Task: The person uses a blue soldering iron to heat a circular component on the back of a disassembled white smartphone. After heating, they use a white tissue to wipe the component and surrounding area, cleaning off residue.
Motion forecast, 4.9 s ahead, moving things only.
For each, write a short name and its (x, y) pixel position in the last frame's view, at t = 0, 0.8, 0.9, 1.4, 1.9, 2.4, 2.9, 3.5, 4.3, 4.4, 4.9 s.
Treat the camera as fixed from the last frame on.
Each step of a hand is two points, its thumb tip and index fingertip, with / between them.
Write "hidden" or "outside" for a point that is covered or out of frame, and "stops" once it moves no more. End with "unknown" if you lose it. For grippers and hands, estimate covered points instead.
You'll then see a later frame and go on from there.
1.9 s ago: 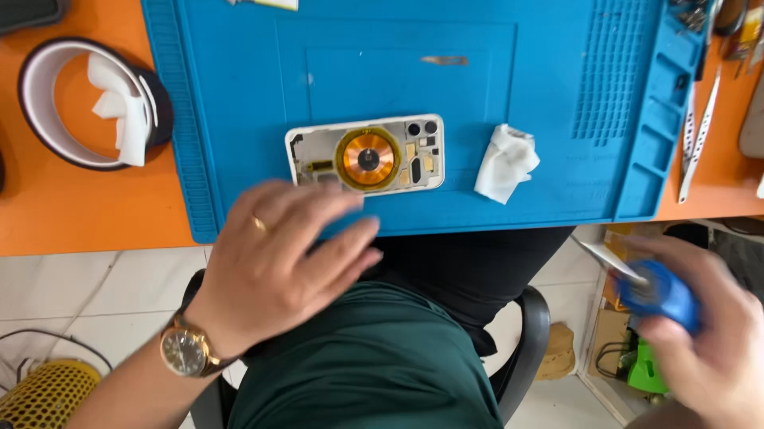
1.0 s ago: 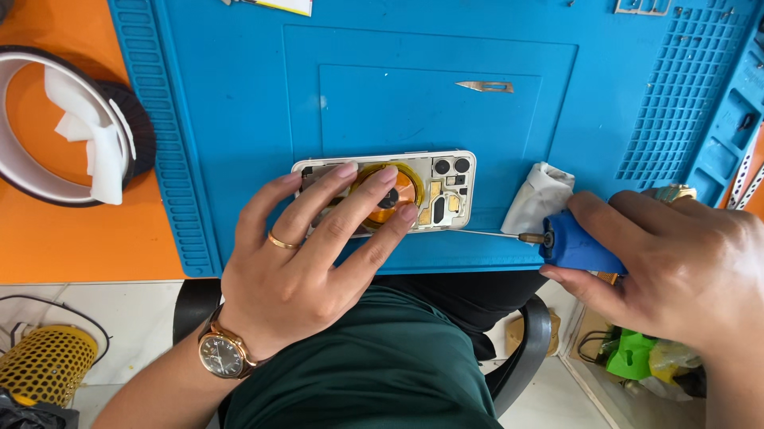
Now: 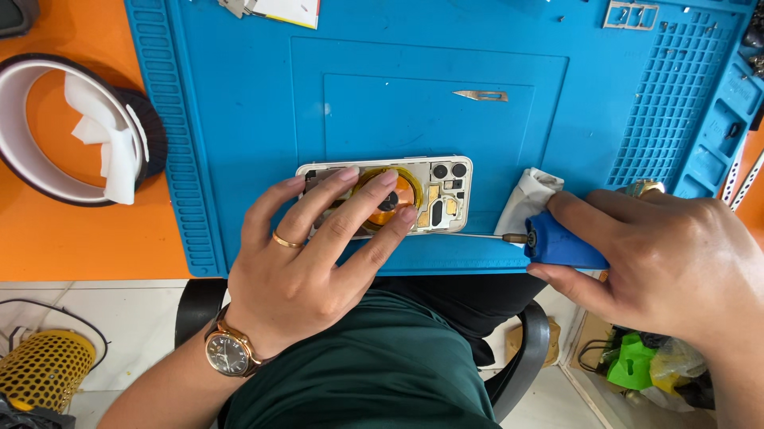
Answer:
blue handheld tool with thin metal tip: (563, 242) (568, 242) (568, 242) (565, 241) (560, 240) (562, 243) (571, 241) (567, 240) (580, 238) (585, 240) (573, 241)
left hand: (398, 228)/(412, 212) (396, 230)/(410, 210) (394, 228)/(410, 211) (394, 228)/(409, 212) (395, 230)/(409, 212) (393, 229)/(408, 209) (392, 231)/(406, 210) (392, 231)/(406, 209) (401, 223)/(397, 213) (402, 234)/(402, 234) (411, 251)/(400, 241)
right hand: (539, 285)/(555, 206) (545, 280)/(559, 215) (546, 281)/(558, 213) (541, 280)/(554, 213) (537, 284)/(549, 214) (539, 281)/(550, 216) (544, 284)/(554, 221) (540, 280)/(548, 220) (554, 277)/(556, 214) (560, 278)/(563, 216) (547, 280)/(558, 228)

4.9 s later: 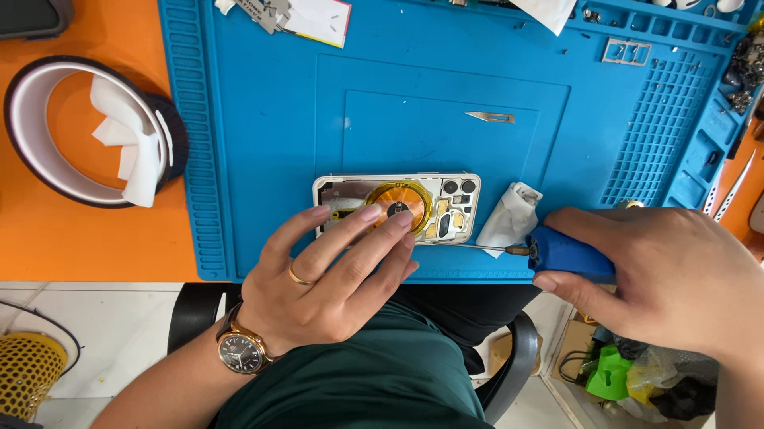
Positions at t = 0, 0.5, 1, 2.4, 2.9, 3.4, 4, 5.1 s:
blue handheld tool with thin metal tip: (567, 255) (565, 256) (570, 256) (527, 316) (505, 421) (608, 372) (693, 297) (648, 328)
left hand: (420, 261)/(410, 250) (421, 259)/(411, 249) (420, 260)/(414, 245) (396, 417)/(380, 398) outside outside (391, 355)/(385, 369) (299, 207)/(116, 60)
right hand: (542, 292)/(552, 242) (540, 292)/(547, 242) (546, 292)/(549, 239) (510, 362)/(496, 299) outside/(464, 371) (612, 417)/(559, 328) (752, 346)/(665, 252) (688, 280)/(640, 209)

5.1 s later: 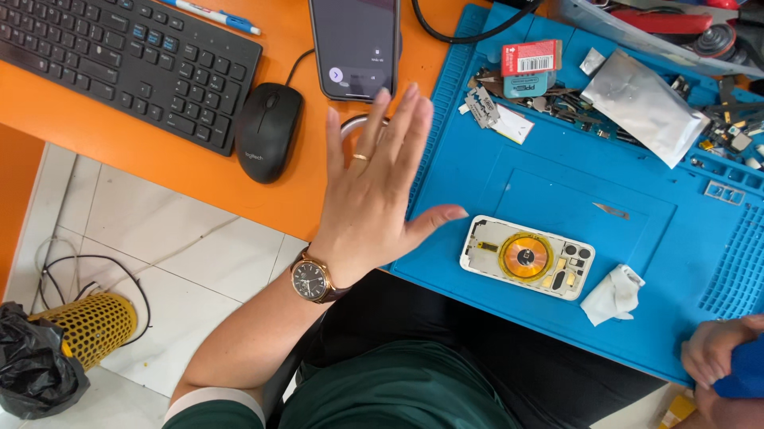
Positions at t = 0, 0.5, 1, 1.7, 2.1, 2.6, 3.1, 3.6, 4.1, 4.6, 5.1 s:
blue handheld tool with thin metal tip: (743, 371) (762, 364) outside outside outside outside outside outside outside (697, 404) (594, 406)
left hand: (469, 218)/(428, 112) (473, 205)/(417, 101) (439, 158)/(348, 60) (471, 347)/(449, 311) (498, 347)/(465, 335) outside outside/(560, 419) (533, 412)/(547, 398) (521, 398)/(534, 393) (540, 388)/(560, 372) (527, 376)/(533, 381)
right hand: outside/(736, 278) outside/(742, 320) outside/(742, 319) outside/(758, 327) outside outside (749, 296)/outside (755, 252)/outside (737, 229)/outside (615, 379)/(659, 373) (532, 380)/(566, 373)

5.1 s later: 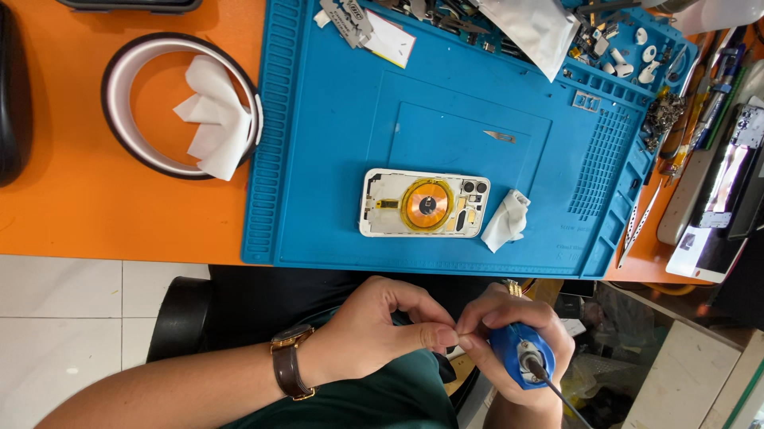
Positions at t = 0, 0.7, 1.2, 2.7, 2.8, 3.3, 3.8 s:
blue handheld tool with thin metal tip: (522, 354) (633, 325) (608, 257) (672, 256) (673, 257) (666, 255) (664, 251)
left hand: (458, 343)/(461, 341) (444, 364)/(416, 370) (370, 277)/(388, 248) unknown
right hand: (462, 344)/(492, 329) (556, 321)/(603, 296) (633, 251)/(622, 255) (647, 254)/(663, 234) (646, 255)/(663, 234) (644, 250)/(662, 229) (643, 248)/(655, 229)

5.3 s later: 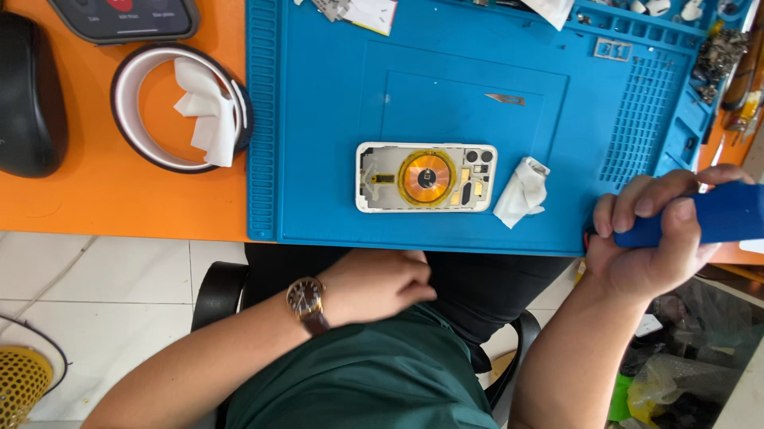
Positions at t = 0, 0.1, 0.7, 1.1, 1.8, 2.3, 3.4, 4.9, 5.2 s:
blue handheld tool with thin metal tip: (702, 218) (698, 217) (480, 259) (460, 252) (459, 249) (459, 247) (458, 248) (460, 247) (473, 246)
left hand: (436, 298)/(405, 303) (444, 322)/(430, 308) (381, 214)/(370, 148) (378, 212)/(361, 143) (378, 215)/(349, 141) (378, 214)/(357, 141) (379, 212)/(357, 141) (377, 216)/(360, 142) (363, 198)/(359, 166)
right hand: (678, 212)/(702, 187) (679, 212)/(698, 192) (463, 268)/(486, 232) (433, 260)/(474, 231) (435, 254)/(471, 225) (434, 253)/(465, 230) (433, 253)/(466, 228) (432, 255)/(467, 231) (456, 255)/(476, 227)

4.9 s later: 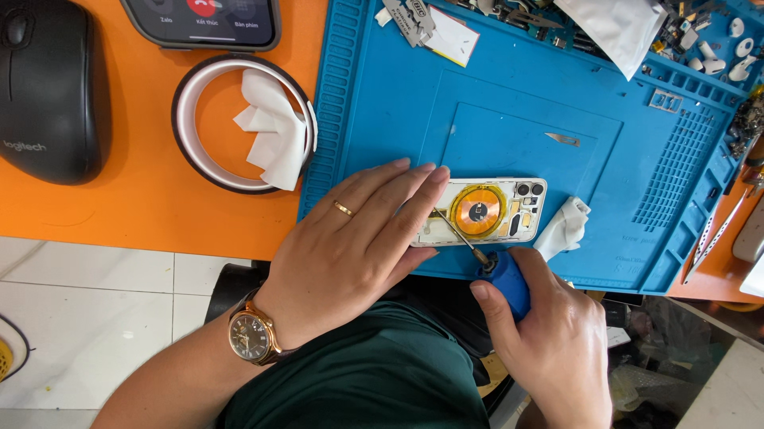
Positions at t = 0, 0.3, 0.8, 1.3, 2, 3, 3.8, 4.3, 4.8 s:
blue handheld tool with thin metal tip: (505, 281) (521, 284) (551, 292) (597, 301) (542, 285) (505, 277) stops
left hand: (440, 251)/(443, 182) (432, 235)/(434, 203) (423, 208)/(425, 225) (469, 375)/(449, 370) (491, 384)/(470, 352) (443, 255)/(432, 189) (440, 250)/(429, 187) (446, 245)/(433, 185) (446, 243)/(433, 182)
right hand: (480, 288)/(509, 264) (510, 295)/(519, 261) (549, 310)/(523, 267) (641, 317)/(543, 288) (547, 304)/(527, 271) (482, 283)/(513, 253) (477, 284)/(509, 252) (481, 282)/(510, 256) (478, 282)/(515, 270)

